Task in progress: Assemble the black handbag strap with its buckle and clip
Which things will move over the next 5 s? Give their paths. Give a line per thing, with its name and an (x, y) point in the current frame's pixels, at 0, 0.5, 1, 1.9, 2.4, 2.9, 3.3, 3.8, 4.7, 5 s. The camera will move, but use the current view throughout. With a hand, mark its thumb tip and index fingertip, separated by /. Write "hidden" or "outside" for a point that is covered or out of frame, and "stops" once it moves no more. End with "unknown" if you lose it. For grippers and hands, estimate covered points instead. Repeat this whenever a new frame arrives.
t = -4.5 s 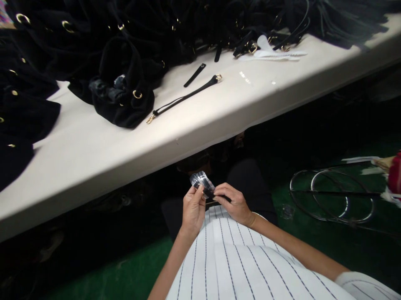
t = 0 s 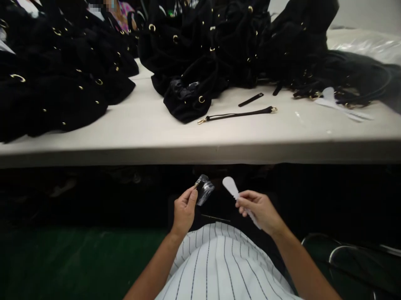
coiled black strap in clear plastic: (204, 189) (228, 201) (225, 199) (223, 203) (220, 214) (218, 226) (220, 226) (219, 224) (223, 227) (218, 226)
white paper wrap strip: (239, 198) (218, 199) (216, 194) (229, 207) (224, 212) (219, 217) (223, 219) (225, 220) (223, 223) (221, 221)
left hand: (195, 189)/(198, 184) (225, 217)/(230, 204) (220, 210)/(225, 200) (218, 200)/(220, 190) unknown
right hand: (238, 198)/(237, 198) (225, 207)/(229, 213) (233, 215)/(224, 207) (225, 206)/(223, 211) unknown

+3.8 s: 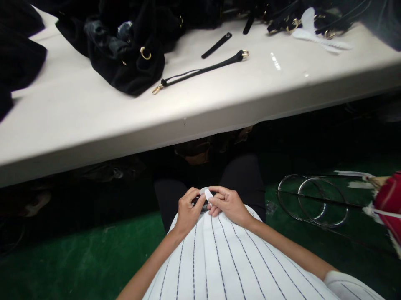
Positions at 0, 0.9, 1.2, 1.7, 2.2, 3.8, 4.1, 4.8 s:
coiled black strap in clear plastic: (203, 201) (207, 203) (203, 203) (202, 202) (199, 196) hidden (193, 186) (189, 189)
white paper wrap strip: (208, 196) (207, 198) (205, 198) (204, 197) (201, 199) hidden (196, 188) (196, 191)
left hand: (205, 194)/(207, 197) (204, 206)/(210, 200) (202, 198)/(203, 197) (199, 193)/(198, 198) (199, 202)/(201, 204) unknown
right hand: (208, 198)/(206, 191) (205, 196)/(207, 198) (205, 197)/(206, 199) (210, 192)/(211, 193) (203, 197)/(206, 200) unknown

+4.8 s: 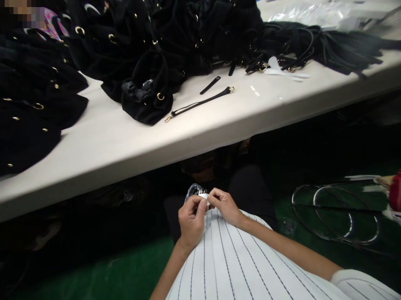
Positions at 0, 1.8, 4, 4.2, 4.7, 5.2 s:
coiled black strap in clear plastic: (197, 196) hidden (174, 98) (174, 98) (175, 98) (176, 95)
white paper wrap strip: (204, 197) hidden (182, 104) (183, 105) (183, 104) (183, 100)
short black strap with gold buckle and clip: (200, 103) (200, 103) outside outside (348, 118) (264, 158)
long black strap: hidden hidden outside outside (393, 33) (337, 76)
right hand: (207, 194)/(212, 203) (221, 149)/(215, 146) outside outside unknown

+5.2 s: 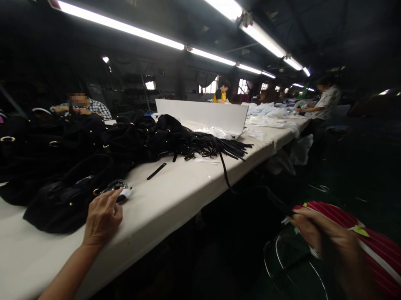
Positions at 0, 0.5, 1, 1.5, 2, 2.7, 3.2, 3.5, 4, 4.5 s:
short black strap with gold buckle and clip: (206, 238) outside outside outside outside outside outside outside outside outside
long black strap: (224, 173) (211, 194) (209, 199) (207, 198) (201, 203) (208, 197) (202, 197) (201, 200) (194, 211) (197, 206)
left hand: (121, 205)/(124, 191) outside/(167, 295) outside outside outside outside outside outside outside outside

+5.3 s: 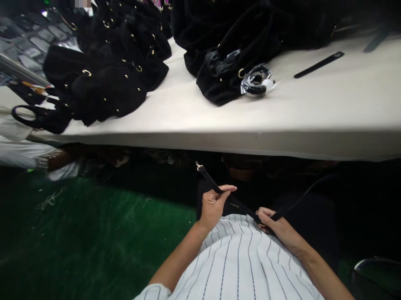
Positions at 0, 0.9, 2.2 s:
short black strap with gold buckle and clip: (226, 196) (225, 196) (261, 209)
long black strap: (320, 181) (323, 189) outside
left hand: (230, 190)/(234, 188) (224, 188)/(229, 185) (267, 213)/(270, 208)
right hand: (259, 210)/(264, 223) (260, 201)/(258, 206) (277, 210)/(271, 217)

